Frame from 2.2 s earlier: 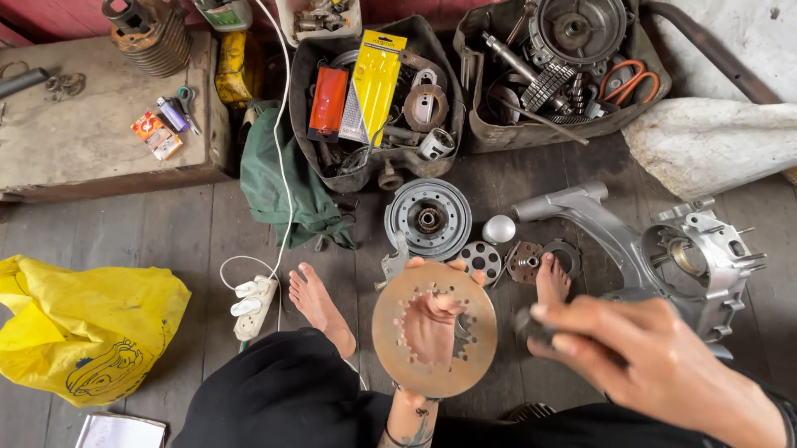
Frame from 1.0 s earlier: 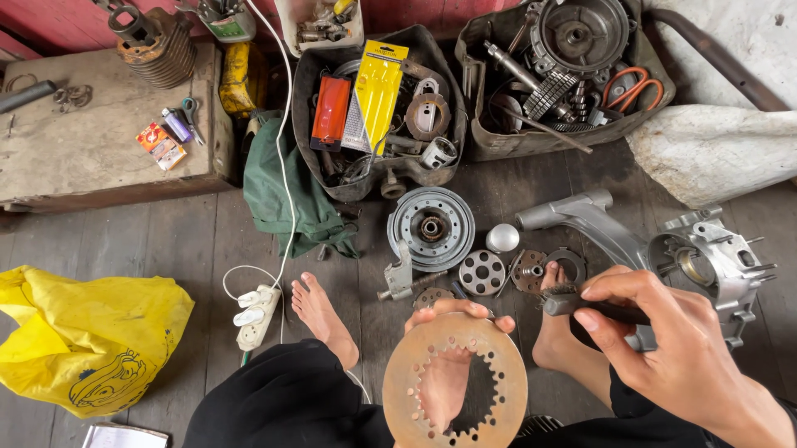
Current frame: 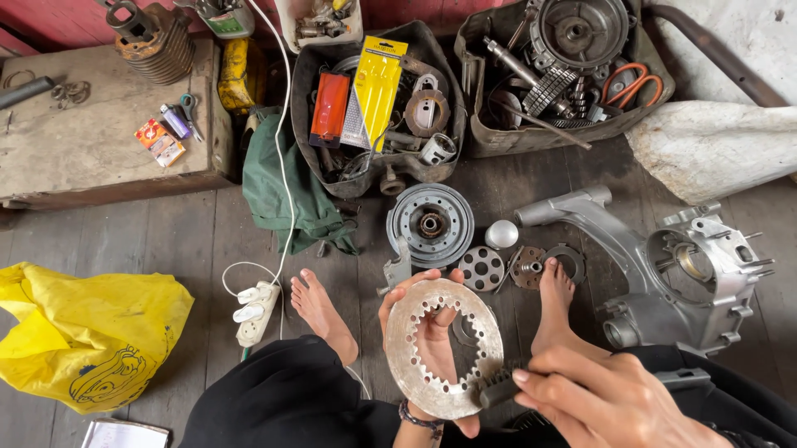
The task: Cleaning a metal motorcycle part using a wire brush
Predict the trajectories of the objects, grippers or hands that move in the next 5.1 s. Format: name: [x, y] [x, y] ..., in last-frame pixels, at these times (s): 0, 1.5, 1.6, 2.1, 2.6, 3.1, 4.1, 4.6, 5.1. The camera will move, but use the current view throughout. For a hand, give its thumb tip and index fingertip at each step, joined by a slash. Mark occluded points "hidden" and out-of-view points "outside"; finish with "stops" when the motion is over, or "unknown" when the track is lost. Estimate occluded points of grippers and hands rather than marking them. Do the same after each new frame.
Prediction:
round toothed metal clutch plate: [445, 348] [440, 340] [441, 331] [471, 341] [501, 330] [499, 334] [477, 314] [435, 294] [308, 21]
dark-handled wire brush: [508, 387] [501, 348] [500, 339] [511, 309] [495, 334] [494, 309] [507, 278] [517, 280] [500, 205]
left hand: [455, 338]/[404, 286] [443, 418]/[420, 278] [438, 410]/[426, 271] [458, 407]/[458, 273] [507, 407]/[480, 267] [515, 404]/[491, 278] [494, 376]/[456, 263] [450, 360]/[404, 239] [276, 8]/[281, 36]
right hand: [527, 386]/[527, 375] [524, 352]/[526, 345] [522, 346]/[526, 338] [529, 320]/[528, 307] [514, 334]/[518, 322] [502, 315]/[511, 309] [511, 282]/[521, 280] [516, 280]/[530, 277] [509, 210]/[511, 201]

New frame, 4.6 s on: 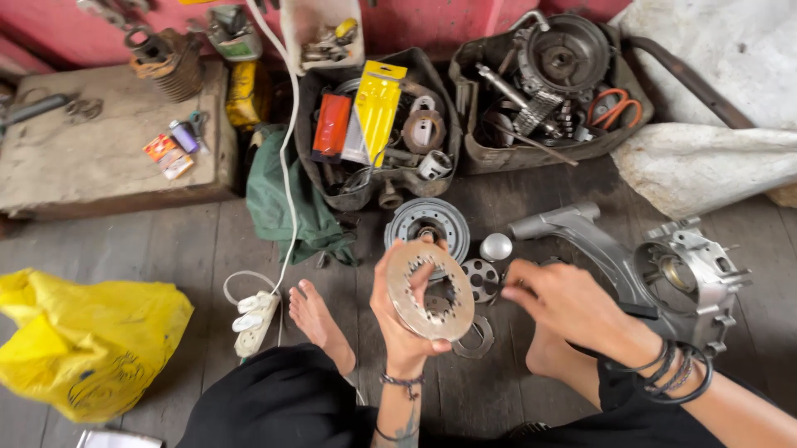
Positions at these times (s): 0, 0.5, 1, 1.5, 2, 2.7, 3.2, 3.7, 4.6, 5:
round toothed metal clutch plate: [430, 291] [327, 43] [257, 180] [277, 222] [309, 228] [312, 230] [303, 232] [292, 225] [262, 215] [285, 217]
dark-handled wire brush: [508, 284] [493, 214] [485, 239] [478, 260] stops
green cloth: [290, 203] [290, 203] [290, 203] [290, 203] [282, 189] [279, 184] [278, 185] [281, 186] [280, 188] [274, 181]
left hand: [444, 350]/[401, 241] [303, 33]/[302, 55] [232, 195]/[268, 142] [264, 237]/[272, 201] [328, 243]/[295, 213] [330, 245]/[304, 218] [322, 247]/[296, 219] [310, 240]/[279, 210] [282, 234]/[243, 200] [307, 236]/[263, 201]
right hand: [507, 285]/[520, 283] [501, 222]/[503, 213] [498, 274]/[492, 268] [331, 249]/[324, 228] [320, 221]/[320, 219] [318, 219]/[300, 211] [313, 222]/[297, 215] [317, 229]/[300, 225] [324, 239]/[321, 233] [308, 213]/[301, 212]

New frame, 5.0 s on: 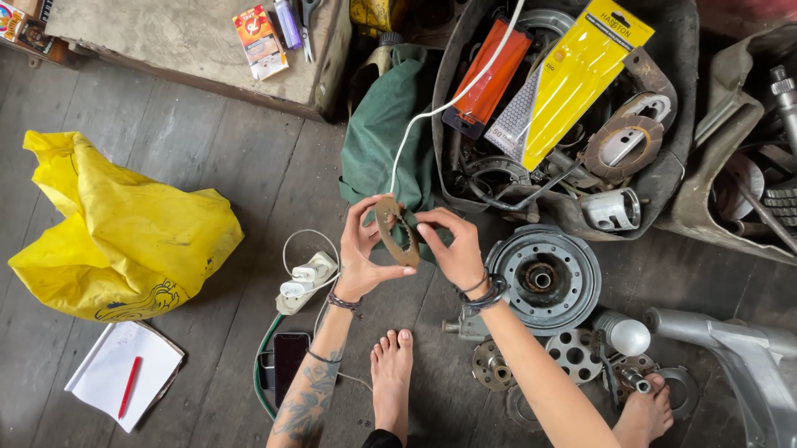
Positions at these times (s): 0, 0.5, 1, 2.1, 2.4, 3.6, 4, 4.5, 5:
round toothed metal clutch plate: [396, 231] [396, 224] [404, 221] [344, 261] [321, 271] hidden outside outside outside
dark-handled wire brush: [608, 368] [608, 368] [608, 368] [600, 348] [598, 343] hidden hidden outside outside
green cloth: [389, 143] [388, 146] [388, 141] [394, 168] stops
left hand: [416, 271]/[376, 195] [427, 250]/[376, 189] [427, 251]/[404, 189] [332, 298]/[332, 210] [276, 322]/[311, 216] unknown
right hand: [422, 224]/[415, 220] [426, 243]/[410, 235] [433, 247]/[422, 240] [555, 305]/[546, 297] [563, 356]/[564, 363] unknown

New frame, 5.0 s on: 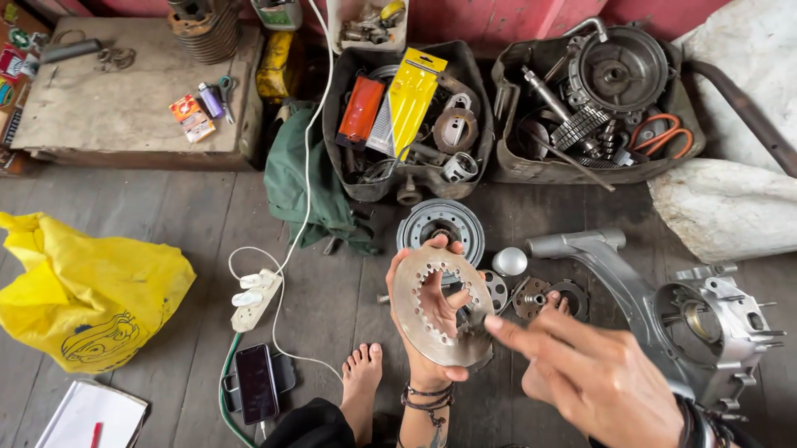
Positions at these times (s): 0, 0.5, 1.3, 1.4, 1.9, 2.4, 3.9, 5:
round toothed metal clutch plate: [442, 306] [458, 288] [559, 311] [537, 300] [530, 302] [519, 298] [520, 307] [518, 313]
dark-handled wire brush: [481, 324] [502, 324] [569, 318] [540, 322] [535, 330] [525, 322] [550, 355] [547, 364]
left hand: [451, 381]/[411, 254] [476, 351]/[433, 239] [548, 373]/[551, 254] [531, 363]/[531, 247] [518, 361]/[538, 252] [505, 356]/[532, 261] [493, 363]/[509, 243] [437, 337]/[542, 255]
right hand: [540, 344]/[498, 313] [563, 352]/[520, 331] [590, 338]/[556, 319] [578, 350]/[543, 328] [550, 358]/[532, 329] [556, 353]/[525, 326] [563, 364]/[532, 337] [589, 351]/[532, 333]

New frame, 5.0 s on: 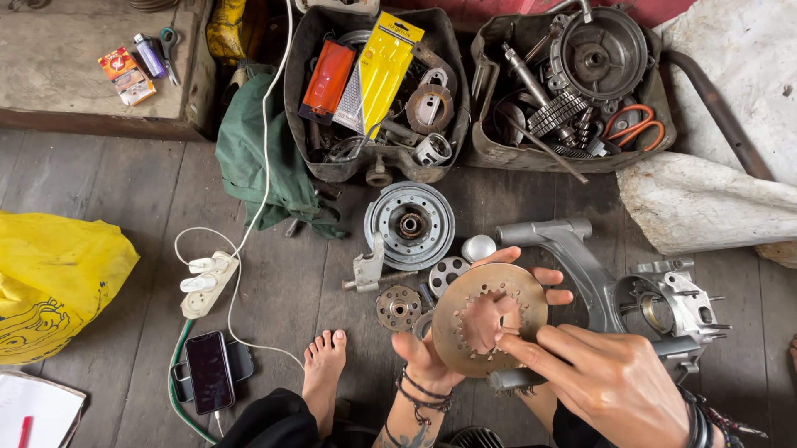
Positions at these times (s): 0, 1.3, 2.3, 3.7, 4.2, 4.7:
round toothed metal clutch plate: [489, 320] [498, 316] [505, 327] [504, 318] [498, 319] [506, 322]
dark-handled wire brush: [518, 378] [522, 306] [540, 305] [525, 315] [530, 300] [533, 307]
left hand: [401, 347]/[517, 255] [475, 324]/[517, 269] [478, 334]/[527, 278] [482, 318]/[520, 271] [473, 321]/[514, 273] [487, 320]/[524, 270]
right hand: [558, 354]/[502, 336] [527, 318]/[532, 303] [523, 321]/[539, 312] [519, 327]/[524, 292] [517, 320]/[520, 288] [524, 327]/[527, 293]

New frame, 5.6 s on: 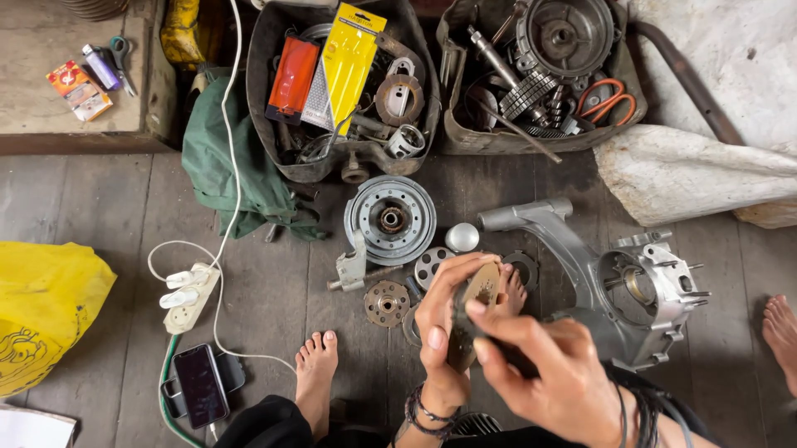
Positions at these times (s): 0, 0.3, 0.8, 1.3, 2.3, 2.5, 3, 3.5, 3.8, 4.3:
round toothed metal clutch plate: [476, 311] [467, 313] [464, 309] [467, 303] [525, 303] [525, 308] [471, 284] [477, 288] [491, 296] [496, 307]
dark-handled wire brush: [496, 342] [572, 285] [573, 285] [498, 344] [609, 315] [607, 315] [600, 307] [584, 306] [577, 311] [580, 311]
left hand: [439, 329]/[488, 268] [403, 296]/[484, 260] [408, 295]/[478, 254] [391, 289]/[470, 243] [464, 353]/[504, 316] [466, 358]/[501, 331] [462, 357]/[495, 306] [413, 290]/[442, 247] [399, 290]/[435, 237] [430, 379]/[505, 256]
right hand: [484, 332]/[479, 294] [567, 295]/[582, 247] [532, 311]/[561, 254] [482, 363]/[481, 323] [593, 258]/[546, 295] [589, 262]/[543, 297] [600, 267]/[553, 293] [548, 293]/[554, 307] [560, 305]/[591, 316] [570, 321]/[532, 309]

